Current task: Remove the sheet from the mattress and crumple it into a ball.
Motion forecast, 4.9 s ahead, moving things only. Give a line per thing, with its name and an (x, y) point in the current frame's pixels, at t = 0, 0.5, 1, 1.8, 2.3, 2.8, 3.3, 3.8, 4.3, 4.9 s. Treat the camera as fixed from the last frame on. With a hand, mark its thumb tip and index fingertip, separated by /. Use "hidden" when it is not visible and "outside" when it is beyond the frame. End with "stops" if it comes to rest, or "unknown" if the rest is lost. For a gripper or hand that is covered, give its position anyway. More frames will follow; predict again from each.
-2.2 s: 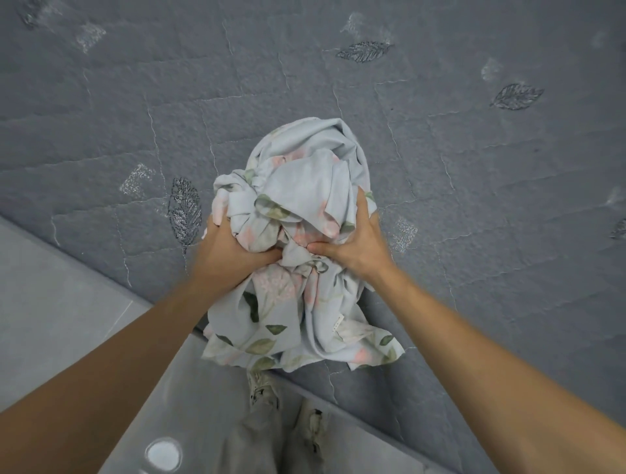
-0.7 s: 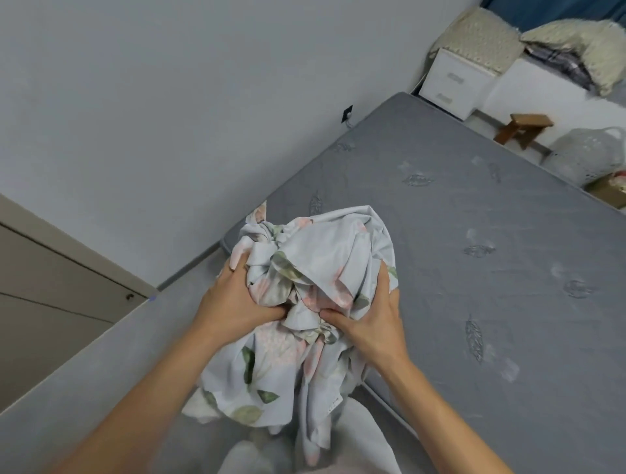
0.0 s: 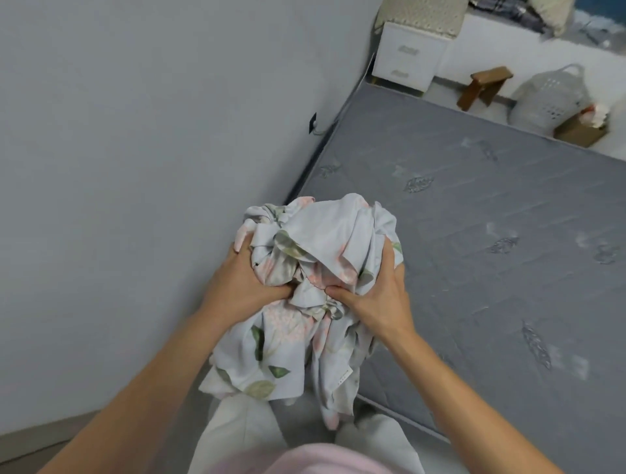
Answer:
pale blue floral sheet: (308, 291) (307, 245) (333, 223) (349, 172) (379, 146) (381, 161) (385, 155) (401, 126) (419, 133) (419, 133)
left hand: (297, 290)/(267, 225) (303, 238)/(312, 182) (334, 215)/(350, 177) (357, 160)/(362, 146) (383, 141)/(391, 121) (379, 153)/(387, 134) (375, 147)/(386, 133) (402, 121)/(404, 105) (424, 123)/(430, 114) (421, 123)/(424, 119)
right hand: (325, 288)/(384, 233) (320, 253)/(389, 242) (342, 228)/(397, 241) (357, 169)/(388, 182) (386, 145)/(419, 151) (391, 161)/(417, 173) (392, 161)/(418, 167) (407, 127)/(432, 131) (430, 133)/(448, 146) (429, 137)/(446, 150)

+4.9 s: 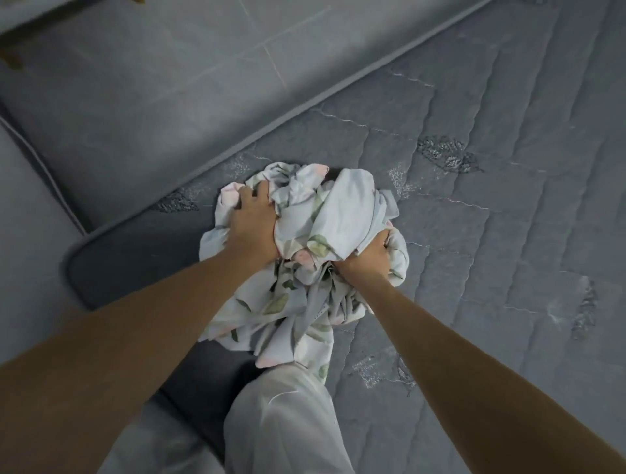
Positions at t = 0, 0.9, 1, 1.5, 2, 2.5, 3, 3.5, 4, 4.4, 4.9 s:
pale blue floral sheet: (305, 256) (372, 157) (372, 161) (377, 153) (379, 154) (382, 143) (366, 153) (394, 67) hidden hidden hidden
left hand: (284, 230)/(270, 199) (384, 124)/(381, 74) (388, 117)/(382, 77) (385, 115)/(381, 72) (392, 122)/(387, 73) (383, 130)/(384, 78) (378, 125)/(386, 73) (398, 35)/outside unknown
right hand: (331, 244)/(375, 225) (402, 148)/(429, 146) (402, 151)/(430, 152) (413, 148)/(452, 162) (410, 147)/(448, 155) (423, 134)/(469, 136) (406, 180)/(454, 173) (418, 71)/(466, 101) unknown

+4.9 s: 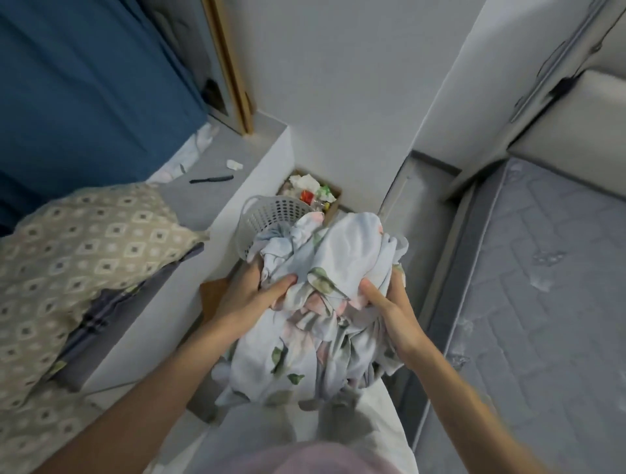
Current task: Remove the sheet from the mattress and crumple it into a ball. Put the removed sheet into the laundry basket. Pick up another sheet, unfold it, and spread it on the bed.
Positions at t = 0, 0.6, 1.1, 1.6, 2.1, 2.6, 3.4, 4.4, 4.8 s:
pale blue floral sheet: (315, 305) (270, 174) (263, 191) (281, 232) stops
left hand: (293, 276)/(284, 255) (244, 158)/(222, 154) (254, 196)/(232, 194) (272, 240)/(257, 236) (253, 216)/(246, 215) (213, 189)/(197, 195) outside outside outside
right hand: (363, 279)/(372, 255) (286, 138)/(288, 125) (269, 175)/(267, 158) (288, 224)/(290, 206) (266, 203)/(262, 203) (216, 169)/(200, 171) outside outside outside

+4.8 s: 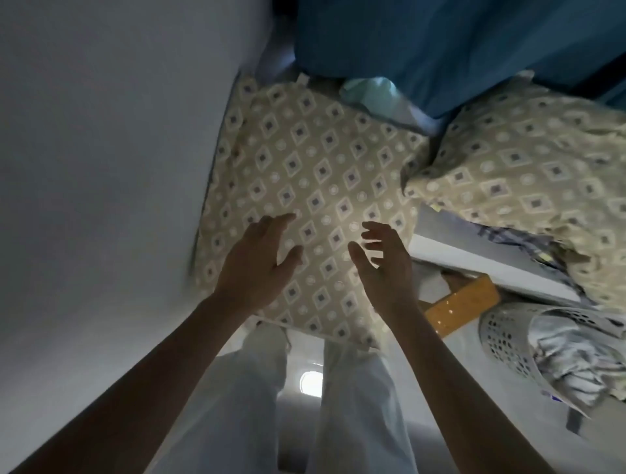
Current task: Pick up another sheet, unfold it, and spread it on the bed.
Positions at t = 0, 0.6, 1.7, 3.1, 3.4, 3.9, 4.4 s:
beige diamond-patterned sheet: (308, 205) (308, 205) (318, 220) (347, 363) outside outside outside
left hand: (298, 245)/(291, 215) (344, 220)/(339, 198) (367, 176)/(371, 156) (353, 297)/(332, 256) outside outside outside
right hand: (352, 243)/(363, 225) (384, 215)/(411, 210) (379, 181)/(384, 176) (539, 413)/(523, 391) outside unknown

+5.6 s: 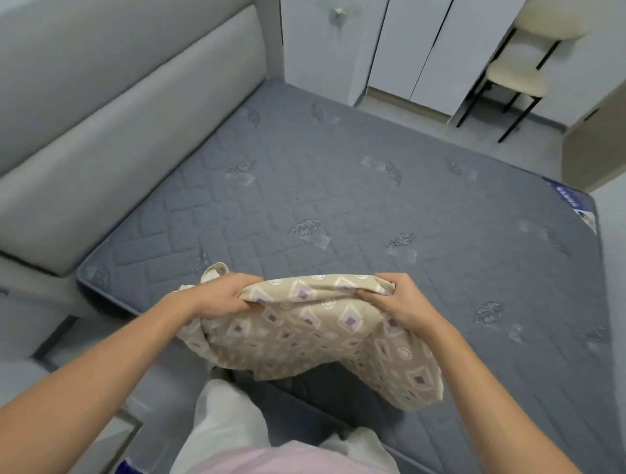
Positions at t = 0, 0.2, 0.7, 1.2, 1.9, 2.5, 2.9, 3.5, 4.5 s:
beige diamond-patterned sheet: (308, 327) (252, 284) (204, 254) (230, 242) (240, 250) (233, 243) (231, 243) (228, 248) (234, 253)
left hand: (262, 308)/(266, 301) (221, 268)/(226, 260) (174, 234)/(187, 233) (232, 204)/(230, 198) (220, 217)/(217, 194) (198, 201)/(196, 208) (199, 218)/(197, 225) (199, 242)/(188, 239) (200, 259)/(200, 252)
right hand: (357, 290)/(361, 294) (305, 255)/(307, 264) (255, 251)/(274, 269) (278, 211)/(290, 220) (249, 222)/(260, 211) (232, 200)/(233, 200) (212, 212)/(209, 209) (224, 219)/(215, 208) (238, 231)/(240, 228)

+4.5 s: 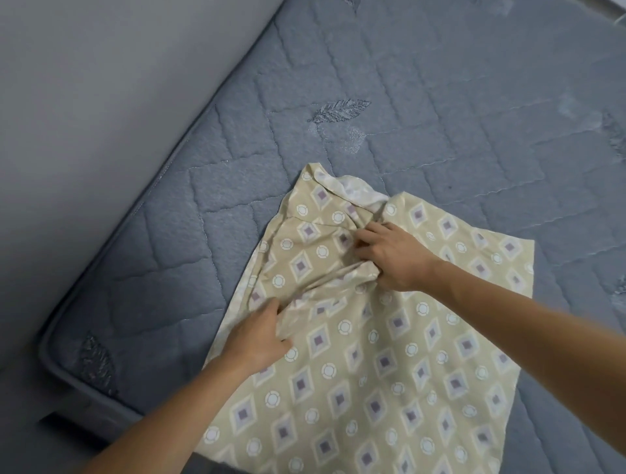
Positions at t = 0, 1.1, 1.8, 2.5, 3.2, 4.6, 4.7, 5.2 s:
beige diamond-patterned sheet: (367, 332) (393, 373) (379, 374) (401, 398) (518, 413) (491, 379) (462, 381) (410, 347)
left hand: (292, 338)/(285, 313) (332, 430)/(327, 440) (250, 436)/(234, 449) (343, 464)/outside outside (457, 403)/(446, 371) (396, 390)/(382, 357) (257, 401)/(217, 376)
right hand: (370, 281)/(366, 268) (441, 356)/(424, 339) (284, 361)/(245, 338) (380, 335)/(375, 324) outside/(612, 377) (511, 383)/(500, 363) (461, 378)/(450, 355) (292, 344)/(262, 318)

